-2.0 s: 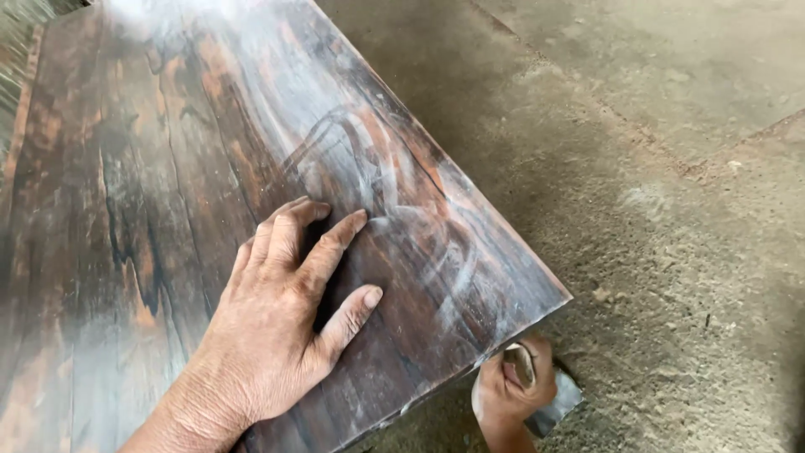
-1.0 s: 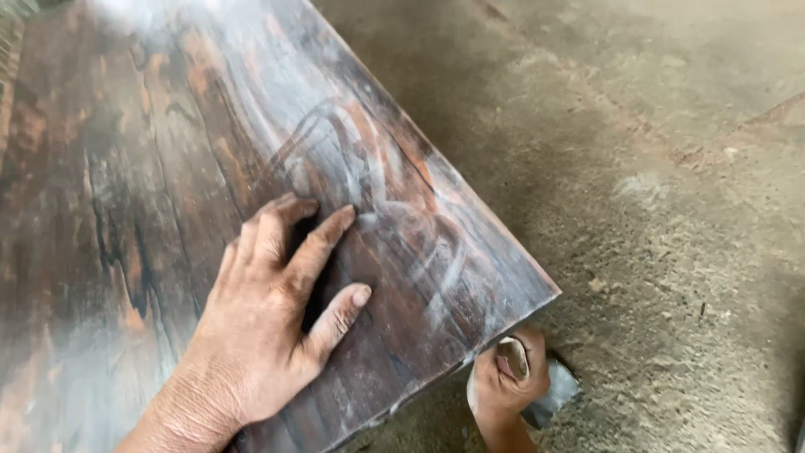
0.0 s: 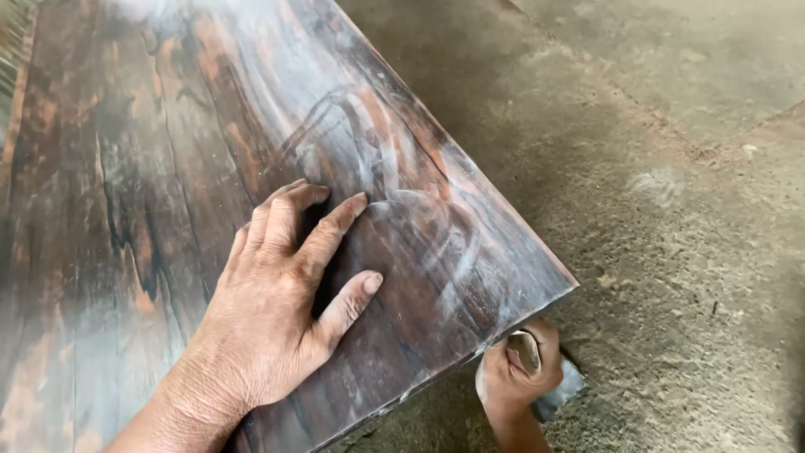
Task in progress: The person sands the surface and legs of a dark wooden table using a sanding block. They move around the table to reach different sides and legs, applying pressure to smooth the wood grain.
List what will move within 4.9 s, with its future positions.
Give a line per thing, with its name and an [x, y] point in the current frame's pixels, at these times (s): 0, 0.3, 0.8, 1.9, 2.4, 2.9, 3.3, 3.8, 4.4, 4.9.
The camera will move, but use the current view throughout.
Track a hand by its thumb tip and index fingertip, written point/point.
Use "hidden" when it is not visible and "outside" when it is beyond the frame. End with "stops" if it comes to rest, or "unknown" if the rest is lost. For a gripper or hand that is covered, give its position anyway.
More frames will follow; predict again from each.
sanding block wrapped in cream sandpaper: [523, 354] [521, 351] [521, 356] [496, 341] [518, 336] [512, 342] [522, 336] [515, 340] [511, 336] [518, 330]
right hand: [506, 322]/[516, 325] [502, 321]/[514, 323] [499, 318]/[512, 321] [476, 322]/[490, 317] [486, 312]/[508, 304] [486, 308]/[505, 306] [489, 307]/[507, 305] [489, 309]/[507, 306] [486, 312]/[505, 307] [490, 306]/[506, 303]

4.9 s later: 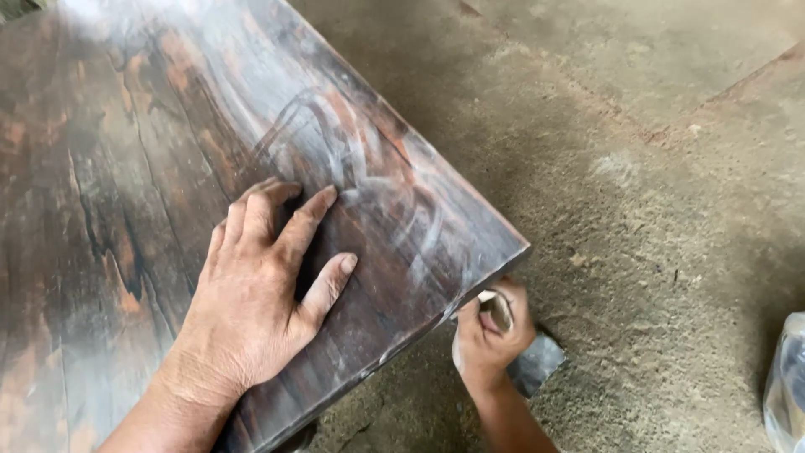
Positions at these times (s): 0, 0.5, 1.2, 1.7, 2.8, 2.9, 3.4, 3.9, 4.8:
sanding block wrapped in cream sandpaper: [494, 312] [499, 312] [496, 315] [478, 324] [481, 322] [493, 335] [486, 361] [480, 383] outside
left hand: [349, 266]/[322, 194] [349, 269]/[320, 196] [349, 272]/[321, 199] [350, 270]/[323, 199] [347, 265]/[315, 210] [325, 279]/[298, 233] outside outside/[138, 444] outside/[142, 392]
right hand: [466, 292]/[481, 288] [471, 292]/[484, 294] [467, 292]/[479, 295] [461, 302]/[473, 301] [470, 305]/[483, 315] [474, 319]/[486, 325] [466, 346]/[478, 340] [456, 369]/[467, 357] [189, 452]/outside

